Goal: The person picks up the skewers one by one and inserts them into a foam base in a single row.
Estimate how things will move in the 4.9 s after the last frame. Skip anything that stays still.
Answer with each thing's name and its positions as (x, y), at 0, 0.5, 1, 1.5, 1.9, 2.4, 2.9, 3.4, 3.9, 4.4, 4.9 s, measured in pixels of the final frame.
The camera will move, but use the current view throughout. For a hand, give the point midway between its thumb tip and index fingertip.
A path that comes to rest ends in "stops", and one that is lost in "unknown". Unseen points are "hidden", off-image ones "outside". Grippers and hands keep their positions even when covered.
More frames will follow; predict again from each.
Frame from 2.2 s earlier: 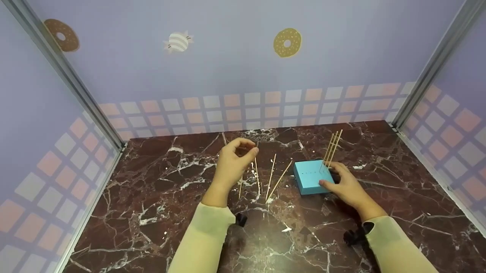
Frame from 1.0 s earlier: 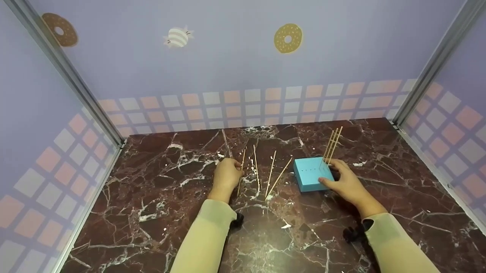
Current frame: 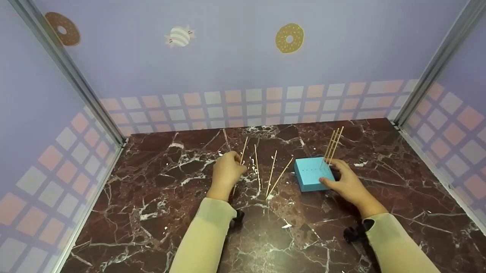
thin wooden skewer: (240, 165) (251, 157) (278, 145) (298, 136) (310, 140) (314, 144) (319, 146) (321, 146) (322, 146) (321, 148) (323, 150)
left hand: (240, 162) (251, 156) (277, 144) (295, 137) (308, 138) (312, 140) (317, 142) (318, 143) (320, 142) (319, 147) (319, 150)

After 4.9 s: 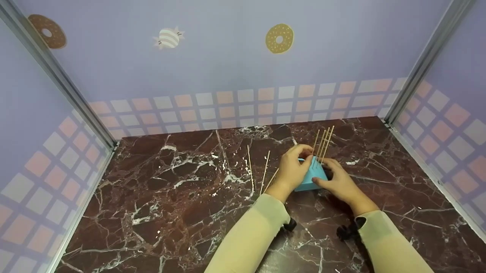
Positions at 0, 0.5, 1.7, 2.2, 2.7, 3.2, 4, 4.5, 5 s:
thin wooden skewer: (251, 168) (251, 168) (251, 168) (251, 168) (250, 168) (251, 169) (250, 165) (249, 153) (254, 141)
left hand: (311, 149) (310, 150) (258, 137) (251, 151) (251, 164) (251, 169) (248, 167) (249, 151) (254, 141)

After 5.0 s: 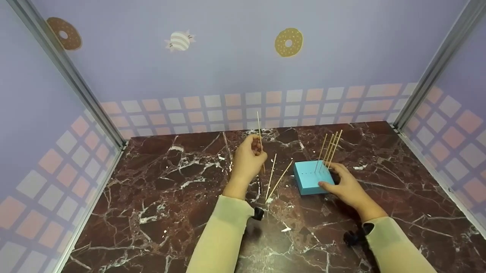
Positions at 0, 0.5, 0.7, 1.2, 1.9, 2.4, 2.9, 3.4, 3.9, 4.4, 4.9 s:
thin wooden skewer: (261, 143) (267, 140) (270, 140) (283, 139) (299, 140) (305, 144) (309, 148) (312, 151) (315, 152) stops
left hand: (261, 144) (267, 139) (271, 139) (282, 134) (299, 135) (304, 140) (308, 145) (312, 147) (314, 150) stops

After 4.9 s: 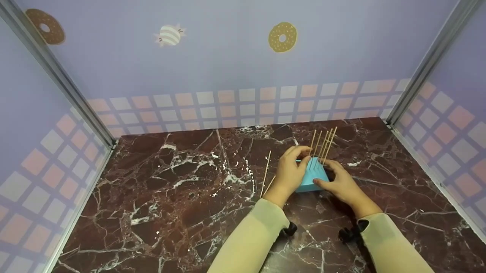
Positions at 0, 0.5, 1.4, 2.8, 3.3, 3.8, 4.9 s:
thin wooden skewer: (266, 174) (266, 174) (266, 174) (263, 174) (260, 172) (258, 167) (269, 151)
left hand: (309, 150) (308, 151) (264, 148) (261, 165) (255, 168) (257, 162) (269, 145)

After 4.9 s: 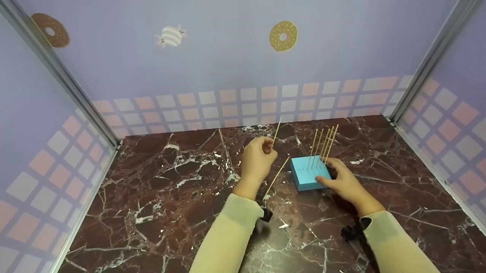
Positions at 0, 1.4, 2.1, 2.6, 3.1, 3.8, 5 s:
thin wooden skewer: (271, 149) (299, 140) (306, 144) (307, 145) (309, 148) stops
left hand: (271, 144) (297, 135) (304, 141) (304, 144) (306, 147) (305, 149) (297, 147)

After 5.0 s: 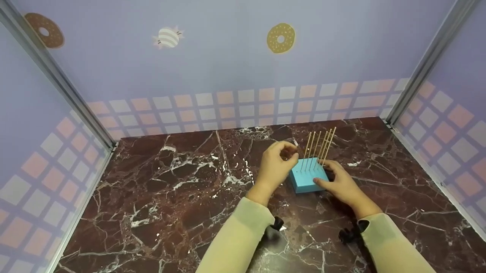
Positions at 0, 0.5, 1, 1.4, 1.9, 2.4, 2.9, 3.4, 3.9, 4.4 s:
thin wooden skewer: hidden (274, 178) (275, 177) (274, 178) (273, 176) (274, 166) (276, 156) (282, 148) (288, 146) (293, 145)
left hand: (294, 149) (281, 158) (277, 170) (271, 172) (272, 172) (272, 162) (275, 152) (280, 143) (286, 139) (292, 140)

